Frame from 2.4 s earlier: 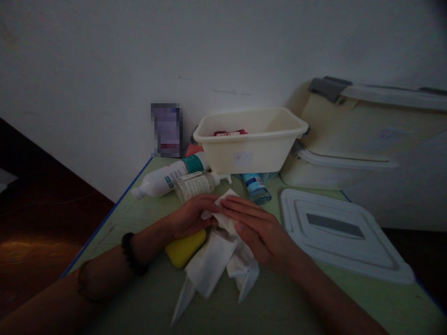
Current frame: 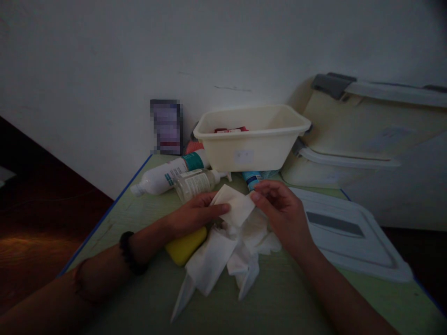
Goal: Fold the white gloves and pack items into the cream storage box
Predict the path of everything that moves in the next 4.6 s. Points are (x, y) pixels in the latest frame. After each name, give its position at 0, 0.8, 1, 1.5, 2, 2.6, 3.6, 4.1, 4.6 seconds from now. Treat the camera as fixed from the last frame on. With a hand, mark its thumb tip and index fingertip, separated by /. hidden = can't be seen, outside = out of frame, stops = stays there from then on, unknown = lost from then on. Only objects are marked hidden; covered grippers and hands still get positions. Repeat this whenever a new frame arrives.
left hand: (232, 209)/(240, 207) (233, 205)/(235, 201) (232, 208)/(235, 202) (233, 214)/(238, 209) (233, 214)/(237, 208) (231, 219)/(236, 207) (233, 206)/(235, 210) (226, 193)/(232, 202) (233, 205)/(231, 202)
right hand: (251, 195)/(255, 192) (243, 202)/(235, 193) (243, 201)/(237, 195) (243, 205)/(243, 193) (244, 203)/(239, 193) (242, 208)/(240, 198) (249, 195)/(246, 200) (249, 195)/(247, 202) (253, 191)/(250, 196)

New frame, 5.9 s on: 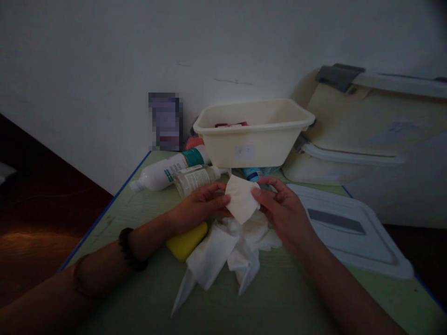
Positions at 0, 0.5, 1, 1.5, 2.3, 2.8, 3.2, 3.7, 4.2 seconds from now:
folded white glove: (242, 198) (241, 200) (236, 199) (237, 190) (236, 193) stops
left hand: (232, 201)/(233, 196) (232, 202)/(230, 190) (229, 190)/(227, 189) (230, 194)/(226, 173) (236, 206)/(235, 187) (236, 207)/(237, 184) (236, 206)/(236, 181) (236, 209)/(235, 182) (237, 209)/(237, 185)
right hand: (253, 190)/(256, 186) (252, 191)/(255, 185) (244, 202)/(243, 188) (246, 201)/(246, 179) (244, 203)/(242, 188) (249, 206)/(242, 191) (253, 201)/(243, 193) (250, 204)/(246, 187) (251, 205)/(244, 191)

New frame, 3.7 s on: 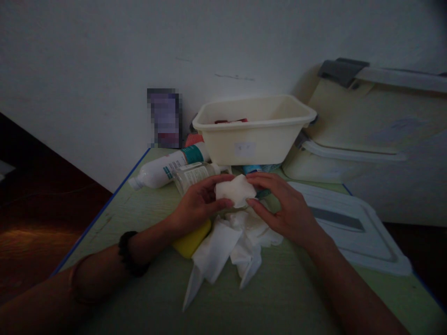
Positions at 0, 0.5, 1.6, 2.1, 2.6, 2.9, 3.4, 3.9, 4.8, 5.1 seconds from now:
folded white glove: (235, 191) (236, 192) (239, 196) (236, 195) (234, 198) (239, 194) (236, 199) (236, 204) (237, 210) (236, 211)
left hand: (235, 206)/(234, 179) (236, 206)/(237, 183) (237, 204)/(236, 196) (237, 202)/(236, 192) (236, 206)/(226, 193) (234, 198)/(227, 179) (231, 193)/(228, 192) (236, 201)/(231, 193) (234, 205)/(236, 198) (234, 204)/(235, 198)
right hand: (250, 201)/(245, 184) (251, 202)/(244, 188) (251, 200)/(247, 195) (250, 199)/(247, 180) (244, 200)/(243, 198) (244, 194)/(246, 192) (244, 192)/(243, 192) (246, 198)/(250, 186) (249, 193)/(250, 192) (247, 198)/(241, 199)

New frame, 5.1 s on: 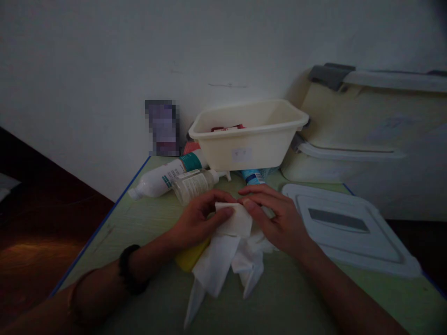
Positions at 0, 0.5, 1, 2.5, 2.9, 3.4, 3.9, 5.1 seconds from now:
folded white glove: (235, 218) (234, 209) (244, 200) (235, 211) (241, 198) (239, 199) (236, 198) (235, 202)
left hand: (233, 210)/(234, 205) (232, 210)/(233, 205) (232, 202)/(234, 202) (224, 201)/(225, 202) (236, 219)/(236, 192) (233, 213)/(235, 186) (232, 211)/(234, 192) (236, 209)/(232, 203)
right hand: (245, 204)/(239, 205) (238, 214)/(238, 208) (251, 196)/(252, 198) (243, 217)/(246, 202) (245, 206)/(253, 196) (248, 212)/(245, 193) (249, 204)/(242, 195) (247, 204)/(243, 199)

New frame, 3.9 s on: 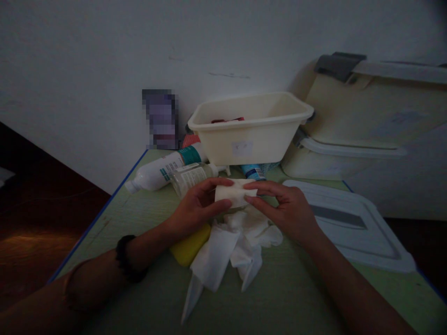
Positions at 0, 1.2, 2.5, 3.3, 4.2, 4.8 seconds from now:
left hand: (231, 205)/(234, 186) (235, 203)/(231, 197) (233, 200)/(232, 182) (231, 195)/(233, 188) (232, 200)/(228, 193) (232, 202)/(228, 195)
right hand: (248, 199)/(242, 189) (246, 199)/(243, 194) (253, 195)/(240, 188) (248, 213)/(242, 184) (255, 197)/(252, 192) (254, 204)/(250, 200)

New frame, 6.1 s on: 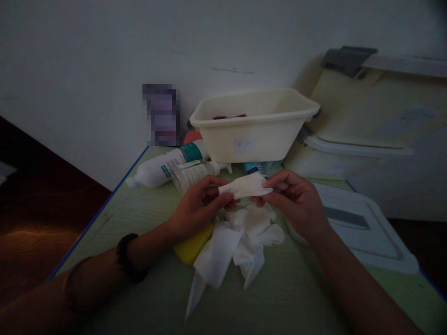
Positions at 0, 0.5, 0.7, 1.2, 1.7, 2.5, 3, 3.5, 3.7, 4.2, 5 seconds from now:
folded white glove: (244, 186) (242, 189) (242, 191) (242, 195) (241, 195) (240, 192) (242, 193) (242, 193) (243, 191) (240, 191) (240, 193)
right hand: (261, 195)/(266, 190) (256, 190)/(256, 177) (257, 195)/(253, 176) (252, 199)/(256, 184) (251, 209)/(248, 189) (255, 195)/(250, 190) (259, 202)/(256, 200) (256, 204)/(258, 201) (251, 199)/(253, 173) (249, 200)/(241, 185) (248, 198)/(246, 176)

